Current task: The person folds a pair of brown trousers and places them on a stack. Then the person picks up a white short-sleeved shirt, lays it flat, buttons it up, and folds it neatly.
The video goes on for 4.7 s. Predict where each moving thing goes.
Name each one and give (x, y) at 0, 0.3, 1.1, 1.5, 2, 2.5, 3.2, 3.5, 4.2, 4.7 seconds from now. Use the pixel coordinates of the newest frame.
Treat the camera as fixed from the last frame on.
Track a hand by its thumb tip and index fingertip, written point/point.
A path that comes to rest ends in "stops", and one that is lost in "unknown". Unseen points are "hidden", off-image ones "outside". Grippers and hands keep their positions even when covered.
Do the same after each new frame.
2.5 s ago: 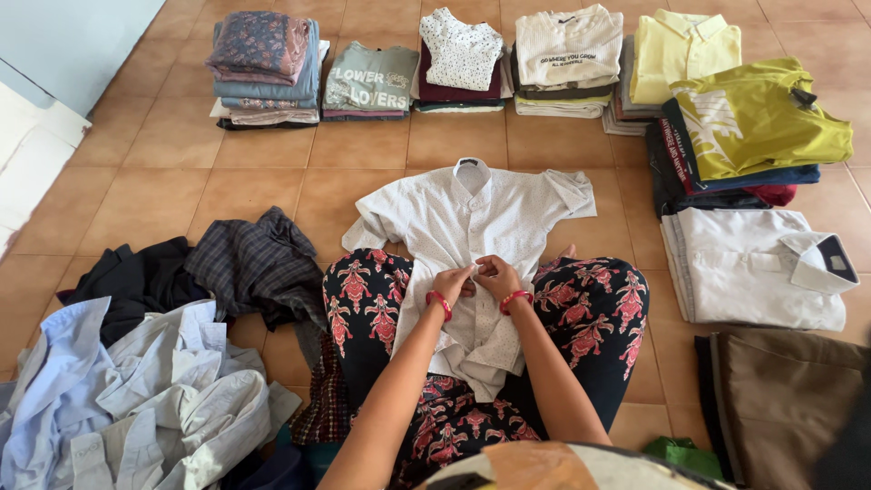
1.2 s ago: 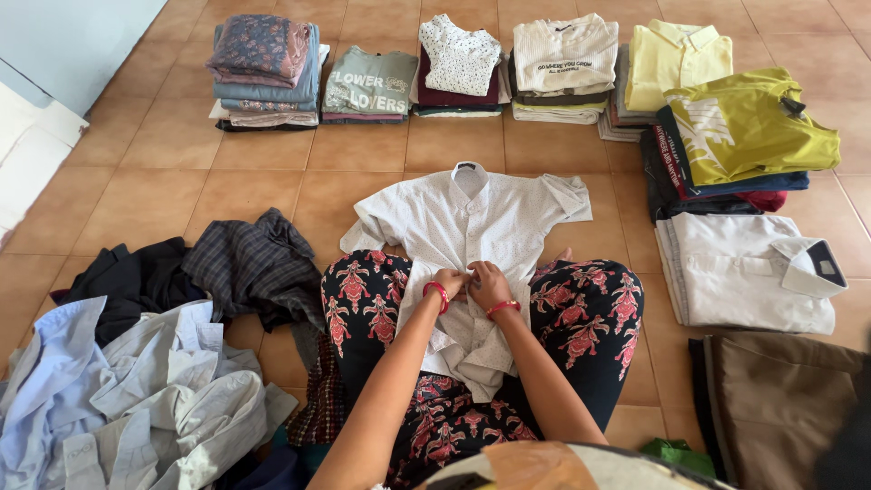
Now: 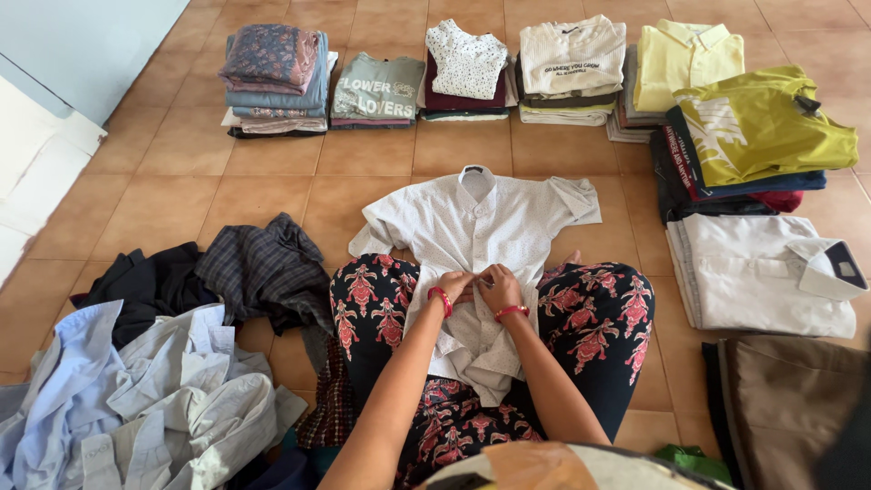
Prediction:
left hand: (477, 269)/(480, 276) (476, 269)/(479, 275) (479, 272)/(482, 276) (479, 276)/(481, 279) (477, 271)/(480, 277) (475, 272)/(479, 277) (474, 270)/(477, 273) (477, 271)/(476, 270) (470, 295)/(472, 286) (488, 322)/(482, 313)
right hand: (480, 281)/(484, 276) (480, 281)/(483, 276) (483, 281)/(487, 278) (480, 283)/(485, 278) (477, 284)/(484, 279) (478, 282)/(481, 276) (479, 279)/(479, 277) (479, 277)/(481, 276) (486, 318)/(492, 308) (504, 314)/(507, 312)

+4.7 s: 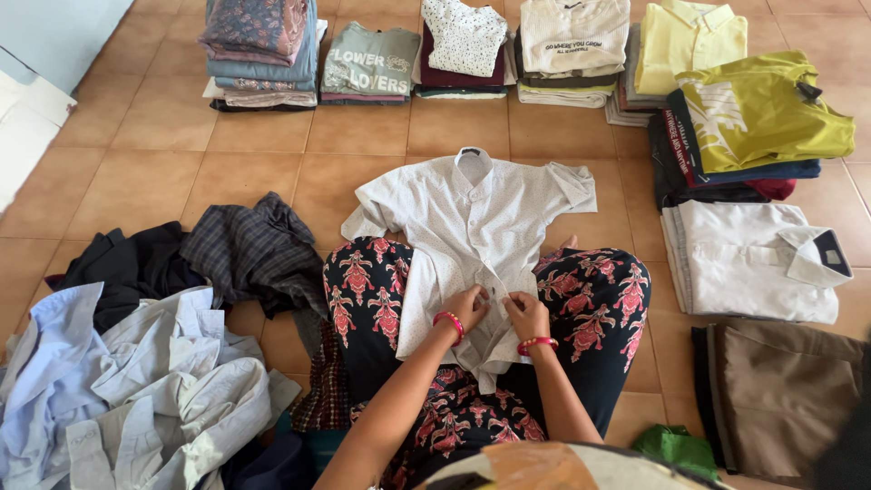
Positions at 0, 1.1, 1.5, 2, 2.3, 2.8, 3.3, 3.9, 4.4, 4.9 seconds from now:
left hand: (489, 307)/(483, 299) (479, 295)/(483, 298) (482, 296)/(485, 299) (482, 295)/(483, 298) (482, 295)/(483, 298) (475, 290)/(481, 296) (484, 290)/(485, 295) (482, 287)/(487, 291) (482, 285)/(485, 290) (479, 261)/(475, 258)
right hand: (505, 299)/(509, 298) (496, 303)/(498, 299) (493, 299)/(498, 295) (495, 300)/(493, 296) (492, 300)/(491, 299) (486, 301)/(492, 299) (486, 303)/(489, 294) (485, 300)/(487, 293) (485, 294)/(486, 285) (502, 320)/(498, 292)

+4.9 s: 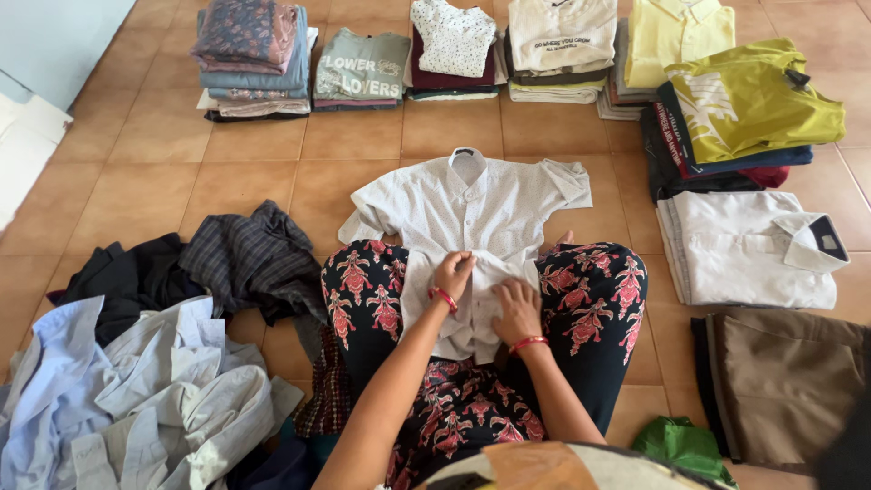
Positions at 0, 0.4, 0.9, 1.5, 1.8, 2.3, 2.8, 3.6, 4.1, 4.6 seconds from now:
left hand: (475, 258)/(471, 256) (471, 268)/(471, 263) (477, 294)/(487, 288) (495, 305)/(491, 299) (498, 305)/(491, 302) (491, 302)/(493, 305) (487, 297)/(491, 301) (478, 294)/(483, 295) (479, 287)/(484, 288) (484, 288)/(485, 291)
right hand: (499, 317)/(494, 289) (529, 295)/(521, 286) (484, 309)/(496, 300) (506, 303)/(505, 298) (501, 300)/(502, 303) (500, 303)/(505, 304) (503, 303)/(499, 300) (486, 297)/(492, 295) (485, 293)/(491, 288) (488, 294)/(493, 286)

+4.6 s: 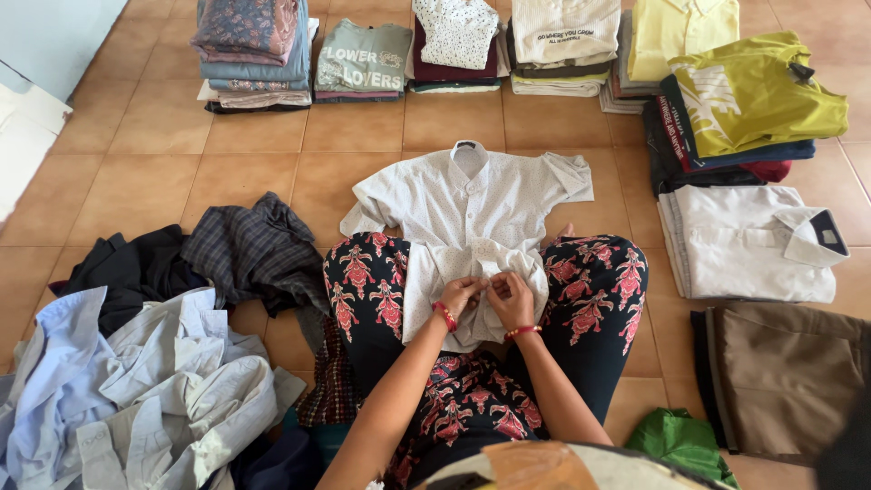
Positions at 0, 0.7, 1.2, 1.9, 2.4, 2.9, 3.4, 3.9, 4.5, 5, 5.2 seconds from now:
white button-up shirt: (472, 235) (472, 236) (469, 236) (478, 239) (531, 209) (517, 202) (507, 205) (515, 204) (506, 99) (529, 114) (501, 125)
left hand: (485, 282)/(486, 285) (482, 281)/(489, 282) (463, 265)/(471, 264) (463, 272)/(465, 281) (444, 200)/(439, 194) (401, 216)/(395, 212) (471, 141)/(469, 134) (451, 145)/(442, 146) outside outside (333, 11)/(334, 35)
right hand: (489, 289)/(494, 280) (490, 289)/(490, 284) (525, 306)/(538, 287) (623, 228)/(618, 222) (707, 233)/(721, 225) (673, 212)/(677, 211) (660, 207)/(663, 202) (667, 208)/(668, 198) (775, 90)/(770, 85) outside (836, 69)/(826, 63)

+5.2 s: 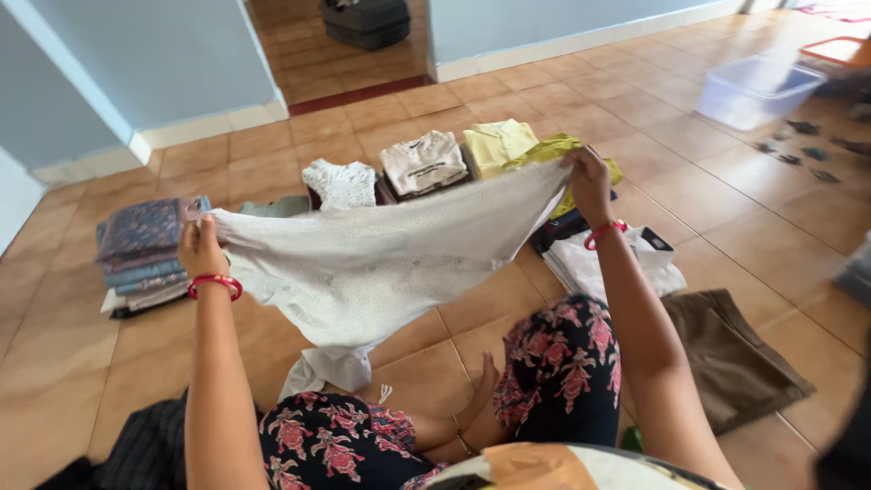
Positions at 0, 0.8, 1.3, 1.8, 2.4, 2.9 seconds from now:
white button-up shirt: (374, 261) (394, 262) (357, 133) (391, 256) (393, 271) (392, 285)
left hand: (205, 215)/(210, 232) (239, 214)/(250, 220) (194, 155)/(204, 151) (297, 334)/(293, 337) (302, 365)/(297, 366) (312, 379)/(300, 374)
right hand: (576, 164)/(568, 163) (538, 187)/(535, 180) (561, 143)/(568, 146) (511, 266)/(504, 266) (521, 279)/(514, 279) (503, 297)/(510, 300)

